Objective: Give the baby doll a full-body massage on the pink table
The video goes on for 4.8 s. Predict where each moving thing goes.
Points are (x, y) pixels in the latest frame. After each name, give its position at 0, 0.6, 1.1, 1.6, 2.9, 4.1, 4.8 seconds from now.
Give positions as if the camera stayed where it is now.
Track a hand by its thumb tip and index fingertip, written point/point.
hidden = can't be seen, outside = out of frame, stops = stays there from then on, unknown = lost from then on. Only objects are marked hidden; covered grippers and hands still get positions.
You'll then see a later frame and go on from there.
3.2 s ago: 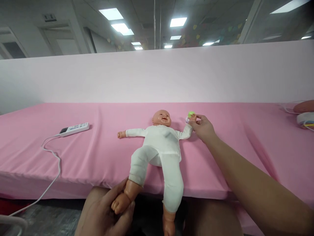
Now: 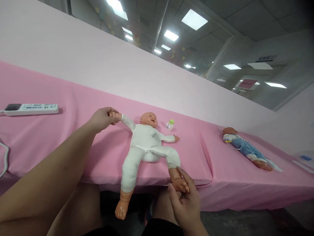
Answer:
left hand: (123, 120)/(118, 116) (148, 129)/(146, 129) (131, 114)/(129, 115) (143, 123)/(144, 122) (129, 114)/(128, 116) (126, 113)/(125, 117) (145, 129)/(147, 125)
right hand: (170, 186)/(178, 169) (154, 151)/(156, 140) (165, 176)/(171, 162) (165, 181)/(170, 166) (158, 200)/(161, 183) (157, 205)/(159, 186) (153, 156)/(157, 146)

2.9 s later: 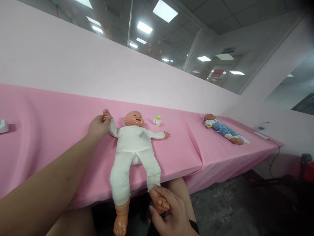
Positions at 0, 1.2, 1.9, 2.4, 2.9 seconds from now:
left hand: (111, 118)/(110, 120) (107, 117)/(106, 122) (131, 132)/(133, 127) (106, 118)/(105, 124) (136, 137)/(139, 130)
right hand: (156, 206)/(157, 187) (157, 211)/(156, 191) (145, 160)/(147, 148) (161, 214)/(159, 196) (150, 171)/(151, 156)

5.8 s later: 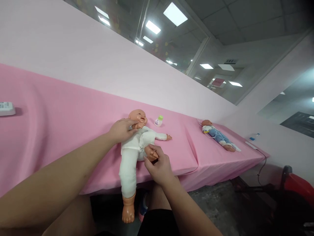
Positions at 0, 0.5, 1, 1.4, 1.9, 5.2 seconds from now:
baby doll in white outfit: (136, 143) (137, 142) (139, 143) (139, 145) (139, 143) (136, 135)
left hand: (136, 129)/(139, 123) (107, 115)/(100, 110) (139, 125)/(132, 113) (143, 132)/(131, 121) (141, 130)/(134, 123) (130, 125)/(123, 130)

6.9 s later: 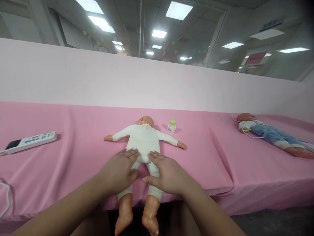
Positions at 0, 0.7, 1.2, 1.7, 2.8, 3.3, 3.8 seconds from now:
left hand: (136, 171)/(141, 154) (140, 152)/(142, 143) (141, 142)/(137, 148) (141, 146)/(146, 137) (140, 149)/(144, 131) (138, 139)/(138, 132) unknown
right hand: (144, 181)/(147, 153) (143, 156)/(145, 145) (146, 142)/(147, 145) (146, 143)/(146, 137) (144, 146)/(149, 130) (147, 139)/(151, 130) (147, 138)/(152, 129)

